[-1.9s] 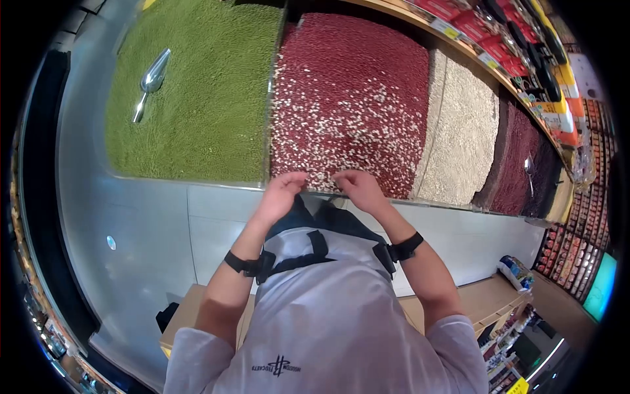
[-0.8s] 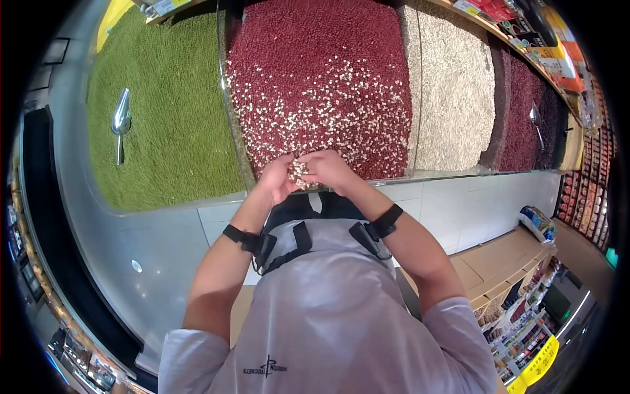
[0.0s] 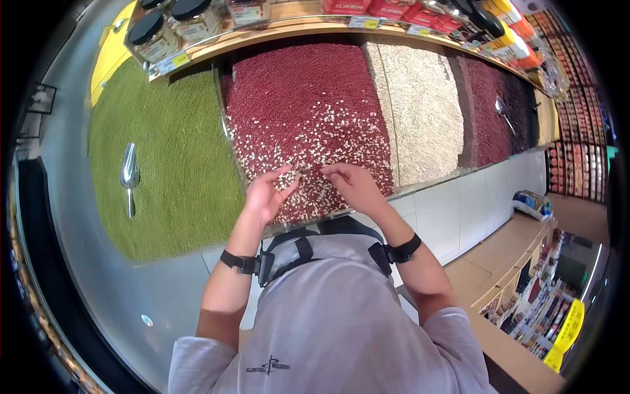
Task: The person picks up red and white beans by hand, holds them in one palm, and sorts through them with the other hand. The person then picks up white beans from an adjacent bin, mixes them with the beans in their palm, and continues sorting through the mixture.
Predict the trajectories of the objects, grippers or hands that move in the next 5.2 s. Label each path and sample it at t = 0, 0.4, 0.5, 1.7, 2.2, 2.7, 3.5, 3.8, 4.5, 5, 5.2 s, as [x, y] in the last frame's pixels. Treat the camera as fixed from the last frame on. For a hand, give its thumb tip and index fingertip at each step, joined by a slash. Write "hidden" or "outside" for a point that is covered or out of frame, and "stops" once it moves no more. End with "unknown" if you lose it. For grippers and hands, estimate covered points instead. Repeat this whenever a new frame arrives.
handful of red and white beans: [285, 181] [287, 174] [292, 172] [311, 191] [316, 185] [327, 181] [329, 177] [355, 170] [406, 157] stops
left hand: [276, 168]/[288, 165] [279, 155]/[293, 156] [285, 154]/[299, 155] [298, 169]/[308, 181] [301, 167]/[308, 165] [313, 162]/[319, 166] [327, 164]/[319, 151] [353, 154]/[352, 145] [406, 138]/[411, 137] stops
right hand: [333, 173]/[326, 169] [336, 176]/[329, 172] [346, 171]/[340, 168] [415, 148]/[406, 148] [418, 150]/[408, 148] [420, 148]/[411, 146] [428, 144]/[420, 141] [424, 145]/[417, 142] [423, 152]/[423, 147] stops

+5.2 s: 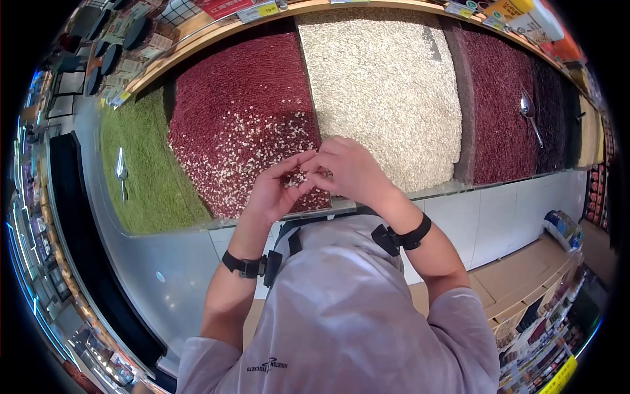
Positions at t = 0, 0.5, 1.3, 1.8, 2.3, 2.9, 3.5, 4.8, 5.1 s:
handful of red and white beans: [293, 178] [245, 186] [290, 173] [299, 179] [301, 182] [297, 182] [302, 182] [290, 180] [296, 176]
left hand: [292, 157]/[312, 153] [240, 171]/[253, 162] [279, 143]/[306, 149] [294, 153]/[308, 155] [291, 157]/[307, 159] [291, 156]/[314, 159] [290, 153]/[310, 153] [281, 154]/[308, 155] [287, 150]/[314, 151]
right hand: [315, 172]/[317, 166] [322, 163]/[323, 156] [318, 167]/[313, 160] [314, 180]/[309, 168] [320, 179]/[317, 171] [366, 154]/[362, 145] [323, 182]/[322, 175] [336, 160]/[332, 152] [359, 151]/[357, 142]

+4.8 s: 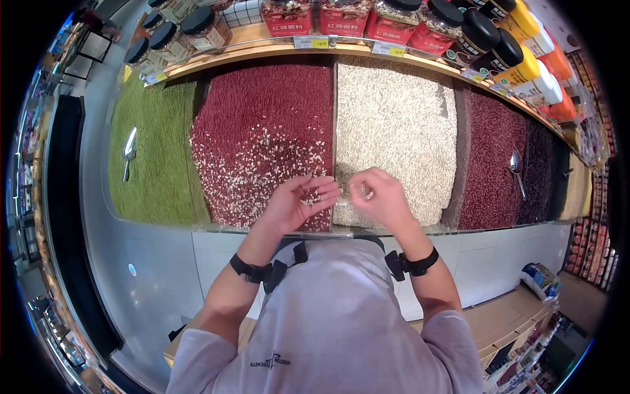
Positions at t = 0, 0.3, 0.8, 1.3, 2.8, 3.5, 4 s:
handful of red and white beans: [310, 197] [315, 195] [329, 193] [324, 193] hidden hidden hidden
left hand: [307, 173]/[328, 179] [313, 171]/[334, 177] [326, 171]/[345, 173] [322, 170]/[339, 172] [300, 152]/[336, 155] [287, 148]/[327, 144] [292, 154]/[327, 148]
right hand: [355, 186]/[354, 179] [372, 183]/[372, 175] [344, 195]/[346, 190] [338, 195]/[340, 190] [317, 189]/[315, 179] [307, 179]/[309, 173] [313, 181]/[319, 180]

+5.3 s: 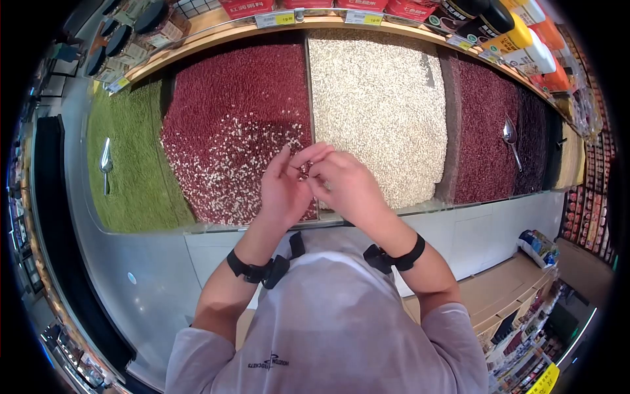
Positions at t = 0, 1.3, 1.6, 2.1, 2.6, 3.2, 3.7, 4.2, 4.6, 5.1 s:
handful of red and white beans: [303, 171] [305, 173] [321, 178] [310, 193] [284, 205] [311, 196] [388, 187] [372, 191] [375, 184] [372, 183]
left hand: [284, 145]/[321, 142] [283, 145]/[316, 145] [296, 146]/[335, 151] [292, 160]/[328, 166] [263, 170]/[306, 178] [284, 163]/[329, 168] [371, 159]/[404, 161] [362, 161]/[395, 164] [358, 156]/[388, 158] [358, 154]/[388, 158]
right hand: [315, 181]/[318, 172] [405, 166]/[407, 161] [349, 183]/[349, 176] [323, 197]/[325, 191] [311, 214]/[311, 209] [382, 167]/[383, 161] [400, 201]/[404, 197] [384, 200]/[386, 193] [402, 176]/[401, 174] [410, 162]/[410, 158]

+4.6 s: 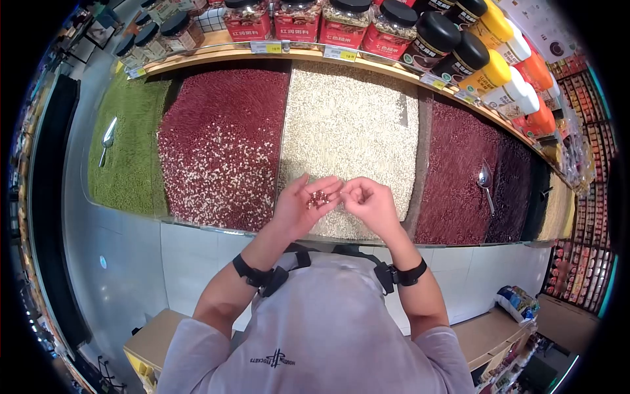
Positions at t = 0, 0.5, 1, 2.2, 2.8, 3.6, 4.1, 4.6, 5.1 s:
handful of red and white beans: [318, 199] [315, 197] [315, 199] [312, 198] [314, 203] [305, 210] [306, 202] [292, 201] [286, 207]
left hand: [305, 171]/[335, 178] [305, 168]/[334, 177] [303, 170]/[332, 179] [302, 168]/[331, 181] [303, 172]/[333, 188] [297, 177]/[323, 194] [300, 176]/[324, 184] [289, 181]/[306, 181] [272, 182]/[300, 188]
right hand: [343, 194]/[344, 192] [356, 184]/[357, 181] [331, 200]/[329, 188] [326, 193]/[328, 190] [337, 190]/[334, 183] [314, 210]/[311, 202] [339, 189]/[341, 185] [354, 190]/[354, 190] [335, 199]/[337, 197]

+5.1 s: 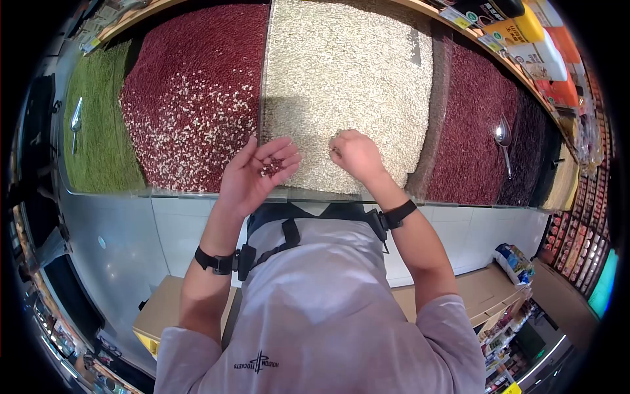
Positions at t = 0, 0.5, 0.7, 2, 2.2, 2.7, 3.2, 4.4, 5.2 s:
handful of red and white beans: [272, 166] [254, 167] [223, 178] [202, 149] [190, 154] [194, 162] [215, 164] [237, 153] [161, 162]
left hand: [250, 135]/[289, 140] [239, 142]/[267, 138] [205, 157]/[230, 144] [195, 136]/[209, 118] [183, 141]/[193, 124] [180, 149]/[196, 128] [198, 146]/[221, 123] [226, 132]/[251, 118] [153, 143]/[171, 132]
right hand: [334, 148]/[336, 146] [319, 133]/[320, 128] [232, 133]/[231, 125] [262, 151]/[257, 146] [246, 156]/[240, 152] [232, 157]/[228, 151] [235, 152]/[223, 146] [315, 132]/[311, 127] [201, 164]/[198, 158]

